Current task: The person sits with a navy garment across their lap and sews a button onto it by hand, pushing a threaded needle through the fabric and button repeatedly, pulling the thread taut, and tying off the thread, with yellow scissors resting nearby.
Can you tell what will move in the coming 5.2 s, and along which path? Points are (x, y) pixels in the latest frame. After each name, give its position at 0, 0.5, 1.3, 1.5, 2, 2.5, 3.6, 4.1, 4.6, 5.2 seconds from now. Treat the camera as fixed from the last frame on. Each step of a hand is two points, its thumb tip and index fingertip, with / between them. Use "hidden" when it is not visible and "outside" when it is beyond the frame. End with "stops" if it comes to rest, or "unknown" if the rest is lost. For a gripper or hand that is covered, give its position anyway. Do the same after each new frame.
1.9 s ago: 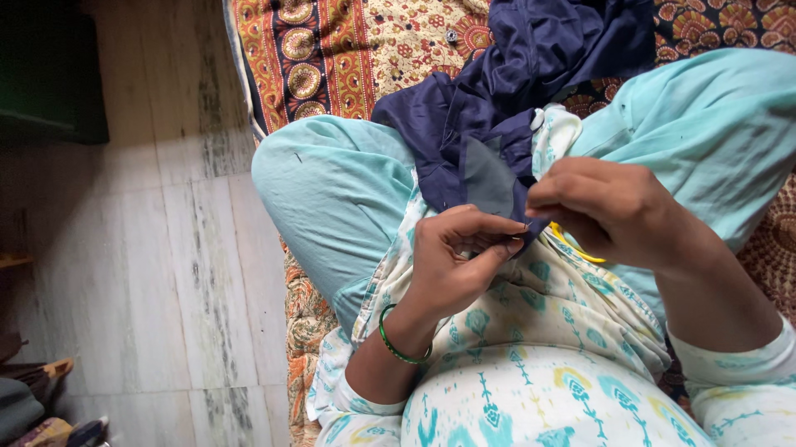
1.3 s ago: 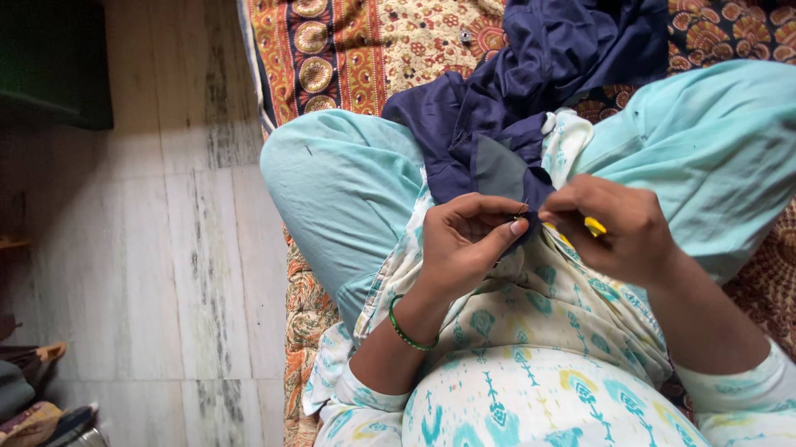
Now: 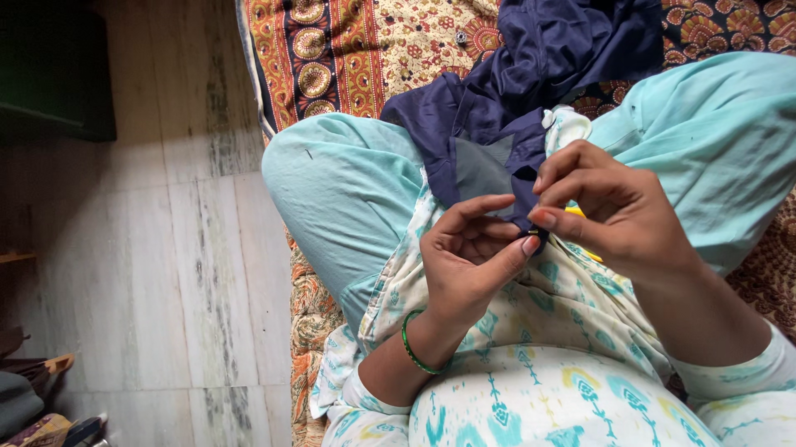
navy garment with grey lining: (510, 109) (508, 109) (503, 113) (505, 109) (502, 106) (502, 98) (500, 96) (505, 95) (509, 96) (516, 98)
sewing needle with dark thread: (534, 219) (520, 213) (586, 55) (578, 57) (546, 64) (530, 137) (533, 232) (537, 241) (547, 245) (585, 215)
left hand: (525, 245)/(507, 202) (519, 242)/(498, 193) (516, 230)/(504, 195) (511, 219)/(506, 198) (488, 187)/(480, 184) (507, 222)/(490, 195) (504, 239)/(502, 214) (516, 244)/(496, 209) (522, 252)/(504, 206) (524, 259)/(506, 213)
right hand: (544, 223)/(542, 206) (537, 211)/(532, 212) (623, 58)/(593, 67) (609, 63)/(580, 77) (571, 63)/(555, 96) (563, 140)/(540, 140) (546, 240)/(546, 224) (548, 254)/(550, 234) (580, 252)/(560, 233) (606, 209)/(577, 213)

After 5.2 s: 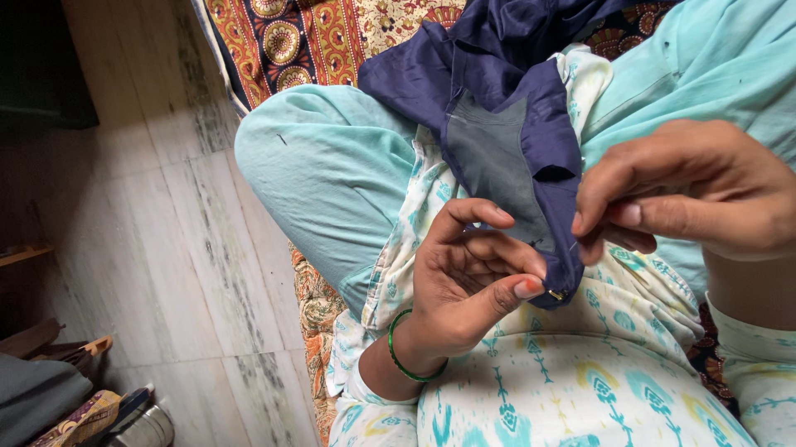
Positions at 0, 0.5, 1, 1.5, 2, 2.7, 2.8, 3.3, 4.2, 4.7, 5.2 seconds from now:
navy garment with grey lining: (504, 77) (501, 78) (487, 77) (467, 91) (468, 80) (417, 123) (419, 122) (436, 116) (434, 108) (439, 100) (419, 108)
sewing needle with dark thread: (599, 223) (647, 107) (612, 130) (494, 260) (483, 203) (426, 150) (385, 177) (444, 96) (601, 136) (480, 126) (553, 232)
left hand: (526, 282)/(502, 225) (526, 295)/(496, 239) (486, 230)/(445, 179) (480, 272)/(472, 244) (441, 241)/(424, 204) (463, 303)/(456, 263) (465, 307)/(446, 251) (469, 271)/(430, 189) (472, 274)/(462, 231) (452, 264)/(428, 216) (446, 263)/(429, 230)
right hand: (628, 214)/(590, 223) (661, 99)/(659, 46) (633, 121)/(674, 60) (526, 270)/(513, 252) (490, 189)/(498, 186) (444, 153)/(447, 149) (404, 173)/(406, 173) (445, 94)/(458, 85) (620, 95)/(612, 91) (481, 110)/(484, 112) (584, 227)/(576, 225)

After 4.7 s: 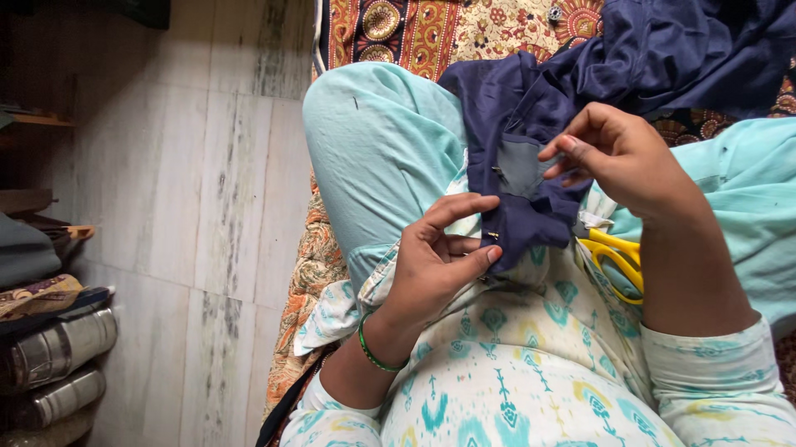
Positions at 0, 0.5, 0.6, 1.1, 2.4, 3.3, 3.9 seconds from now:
navy garment with grey lining: (553, 106) (541, 102) (538, 104) (541, 108) (538, 112) (530, 114) (537, 112)
sewing needle with dark thread: (553, 151) (609, 252) (620, 250) (590, 224) (546, 275) (547, 279) (550, 281)
left hand: (495, 253)/(492, 203) (496, 248)/(497, 211) (493, 243)/(493, 205) (509, 250)/(505, 203) (516, 279)/(525, 248) (509, 284)/(523, 255) (512, 281)/(531, 253)
right hand: (563, 137)/(562, 141) (639, 256)/(637, 250) (669, 243)/(660, 235) (599, 235)/(605, 225) (592, 302)/(554, 267) (573, 295)/(557, 266) (557, 287)/(561, 266)

